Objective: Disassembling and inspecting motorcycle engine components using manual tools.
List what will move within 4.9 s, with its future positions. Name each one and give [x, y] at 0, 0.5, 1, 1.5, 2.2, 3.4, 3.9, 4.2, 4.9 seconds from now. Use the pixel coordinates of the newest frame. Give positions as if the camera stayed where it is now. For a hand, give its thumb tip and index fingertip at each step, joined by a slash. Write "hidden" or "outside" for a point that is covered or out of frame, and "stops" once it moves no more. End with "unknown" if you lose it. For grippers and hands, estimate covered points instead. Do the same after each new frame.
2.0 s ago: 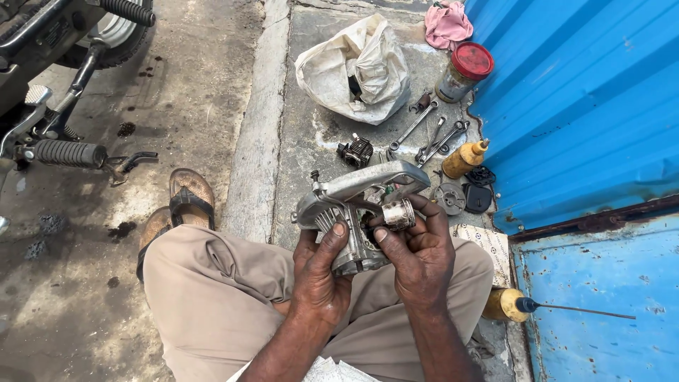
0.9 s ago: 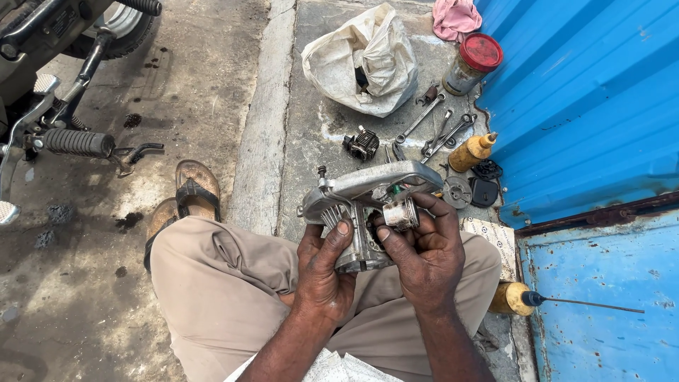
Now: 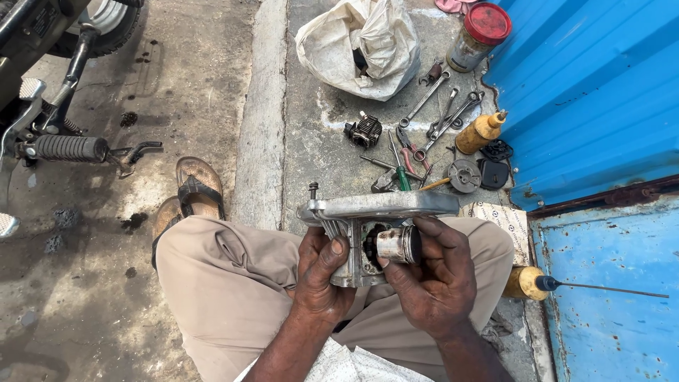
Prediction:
silver engine crankcase with piston: [371, 231] [371, 222] [370, 215] [372, 217] [372, 216] [340, 178] [332, 182] [334, 184] [321, 187]
left hand: [336, 244]/[344, 208] [339, 235]/[343, 206] [339, 227]/[344, 207] [338, 230]/[346, 208] [337, 230]/[345, 208] [316, 203]/[301, 148] [311, 204]/[292, 157] [312, 211]/[296, 162] [299, 182]/[300, 170]
right hand: [391, 263]/[423, 222] [392, 252]/[420, 208] [389, 238]/[415, 200] [389, 243]/[415, 204] [388, 243]/[413, 206] [376, 167]/[373, 160] [364, 173]/[364, 169] [364, 175]/[365, 171] [453, 177]/[453, 175]

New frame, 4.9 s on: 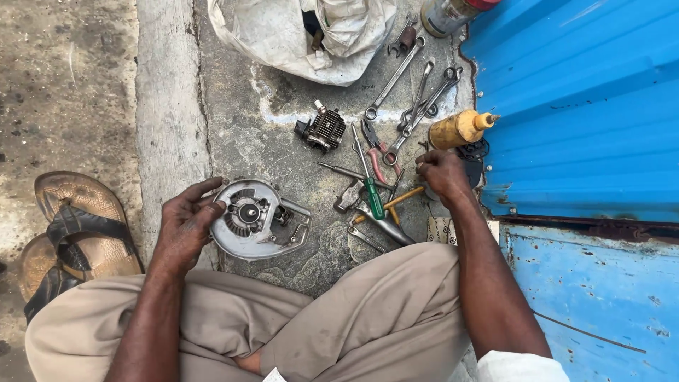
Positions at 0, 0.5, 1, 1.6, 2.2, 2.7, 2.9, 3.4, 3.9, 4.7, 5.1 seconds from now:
silver engine crankcase with piston: [257, 220] [179, 190] [190, 187] [236, 206] [248, 217] [267, 234] [270, 234] [272, 234] [258, 264] stops
green-handled screwdriver: [367, 176] [367, 176] [367, 176] [363, 136] [370, 134] stops
metal-handled hammer: [373, 215] [373, 215] [373, 215] [374, 182] [392, 188] [392, 188] [392, 188] [392, 188] [368, 198] [384, 194] [384, 194]
left hand: [221, 208]/[221, 181] [128, 196]/[120, 169] [142, 191]/[134, 165] [193, 198]/[192, 173] [213, 210]/[212, 184] [241, 223]/[241, 194] [244, 222]/[245, 194] [234, 214]/[239, 201] [150, 333]/[144, 304] unknown
right hand: [419, 167]/[419, 161] [369, 165]/[368, 158] [373, 144]/[366, 119] [394, 168]/[393, 149] [374, 201]/[378, 209] [375, 206]/[378, 206] [377, 206]/[380, 209] [375, 211]/[381, 211] [383, 207]/[391, 202] unknown

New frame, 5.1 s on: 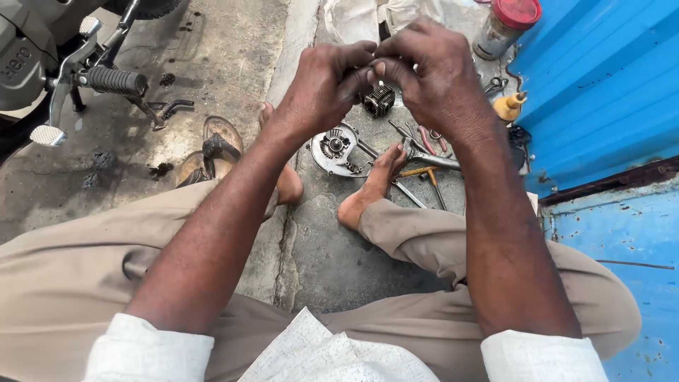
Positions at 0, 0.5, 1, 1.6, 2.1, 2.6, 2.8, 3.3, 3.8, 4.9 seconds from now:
silver engine crankcase with piston: [341, 151] [338, 156] [335, 155] [339, 159] [341, 160] [339, 158] [341, 155] [345, 165] [343, 163] [337, 162]
long steel ring spanner: [410, 195] [410, 195] [410, 195] [410, 195] [410, 195] [410, 195] [410, 195] [400, 200] [440, 133] [344, 168]
left hand: [378, 72]/[379, 58] [308, 154]/[316, 140] [322, 140]/[330, 127] [340, 139]/[348, 125] [345, 143]/[348, 139] [344, 145]/[345, 141] [343, 142]/[348, 133] [341, 151]/[351, 141] [341, 151]/[349, 140] [333, 152]/[348, 139]
right hand: [379, 64]/[381, 52] [360, 140]/[362, 139] [346, 136]/[349, 136] [350, 136]/[352, 136] [344, 143]/[349, 146] [425, 167]/[427, 170] [434, 163]/[432, 163] [417, 216]/[415, 211] [432, 152]/[437, 154] [336, 169]/[342, 160]

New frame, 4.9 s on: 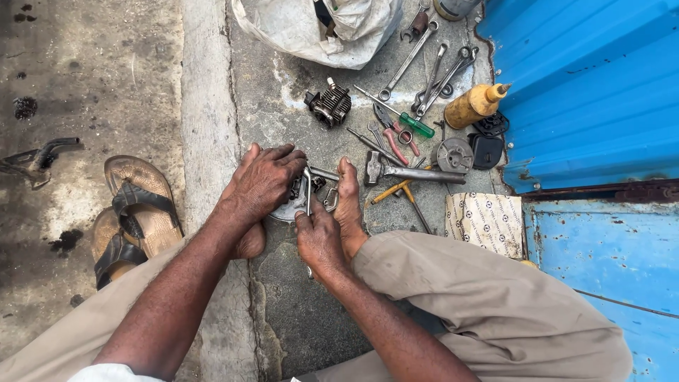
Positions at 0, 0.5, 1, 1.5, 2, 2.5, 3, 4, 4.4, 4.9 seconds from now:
silver engine crankcase with piston: [297, 195] [291, 187] [291, 183] [293, 189] [293, 193] [292, 191] [296, 189] [286, 187] [286, 177] [295, 188]
long steel ring spanner: [309, 212] [314, 216] [320, 213] [325, 214] [328, 215] [339, 212] [344, 205] [323, 137] [303, 137] [280, 137]
left hand: [290, 184]/[305, 162] [345, 184]/[336, 181] [339, 169]/[327, 181] [338, 167]/[328, 177] [331, 161]/[327, 166] [334, 159]/[326, 162] [334, 159]/[330, 154] [304, 162]/[291, 146] [304, 167]/[292, 145] [303, 170]/[285, 142]
right hand: [299, 215]/[304, 193] [306, 215]/[306, 212] [312, 216]/[309, 216] [318, 226]/[326, 188] [333, 236]/[337, 212] [346, 234]/[348, 210] [360, 236]/[356, 202] [322, 103]/[333, 95] [205, 75]/[204, 74] [276, 120]/[282, 128]

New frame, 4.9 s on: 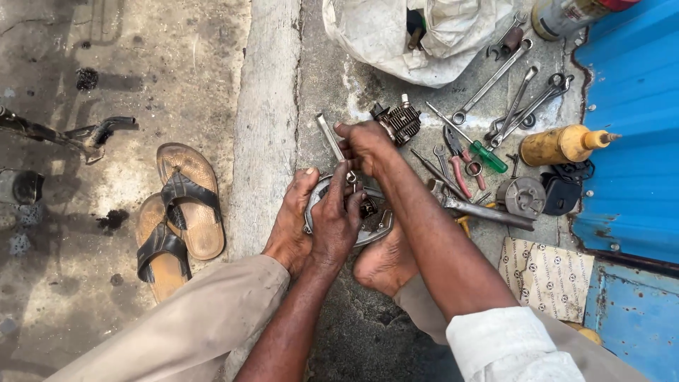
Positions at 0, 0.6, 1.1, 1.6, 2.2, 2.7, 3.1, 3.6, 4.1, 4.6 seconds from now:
long steel ring spanner: [335, 146] [340, 129] [393, 142] [383, 144] [381, 147] [357, 135] [304, 146] [293, 152] [313, 159] [303, 175]
left hand: [360, 195]/[346, 163] [361, 196]/[353, 188] [365, 199]/[355, 199] [366, 201]/[352, 184] [364, 198]/[355, 188] [362, 198]/[353, 189] [360, 196]/[350, 190] [293, 123]/[278, 102] [295, 122]/[281, 128] [275, 161]/[257, 162]
right hand: [335, 129]/[340, 137] [337, 130]/[337, 123] [399, 123]/[402, 116] [386, 127]/[392, 122] [382, 131]/[378, 132] [356, 115]/[358, 111] [287, 142]/[299, 139] [283, 159]/[295, 152] [349, 209]/[348, 184] [360, 198]/[350, 179]

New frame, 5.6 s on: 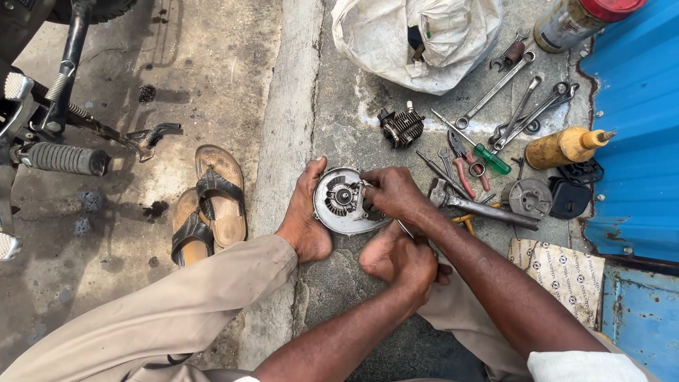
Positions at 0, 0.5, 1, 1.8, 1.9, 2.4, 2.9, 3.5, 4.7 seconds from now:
silver engine crankcase with piston: [349, 202] [348, 200] [342, 201] [342, 201] [341, 202] [350, 205] [349, 194] [360, 212] [359, 209]
long steel ring spanner: [403, 228] [417, 161] [383, 158] [389, 156] [390, 157] [352, 149] [343, 203] [401, 229] hidden
left hand: [421, 235]/[425, 248] [431, 151]/[439, 155] [396, 130]/[414, 122] [405, 169]/[403, 165] [376, 182]/[367, 166] [363, 204]/[348, 184] [360, 254]/[370, 229] [364, 201]/[369, 199] [362, 211]/[370, 206]
right hand: [365, 193]/[361, 178] [368, 183]/[360, 183] [381, 139]/[385, 128] [414, 132]/[410, 139] [414, 131]/[408, 136] [343, 110]/[341, 112] [319, 195]/[287, 201] [425, 271]/[419, 251] [283, 274]/[276, 258]

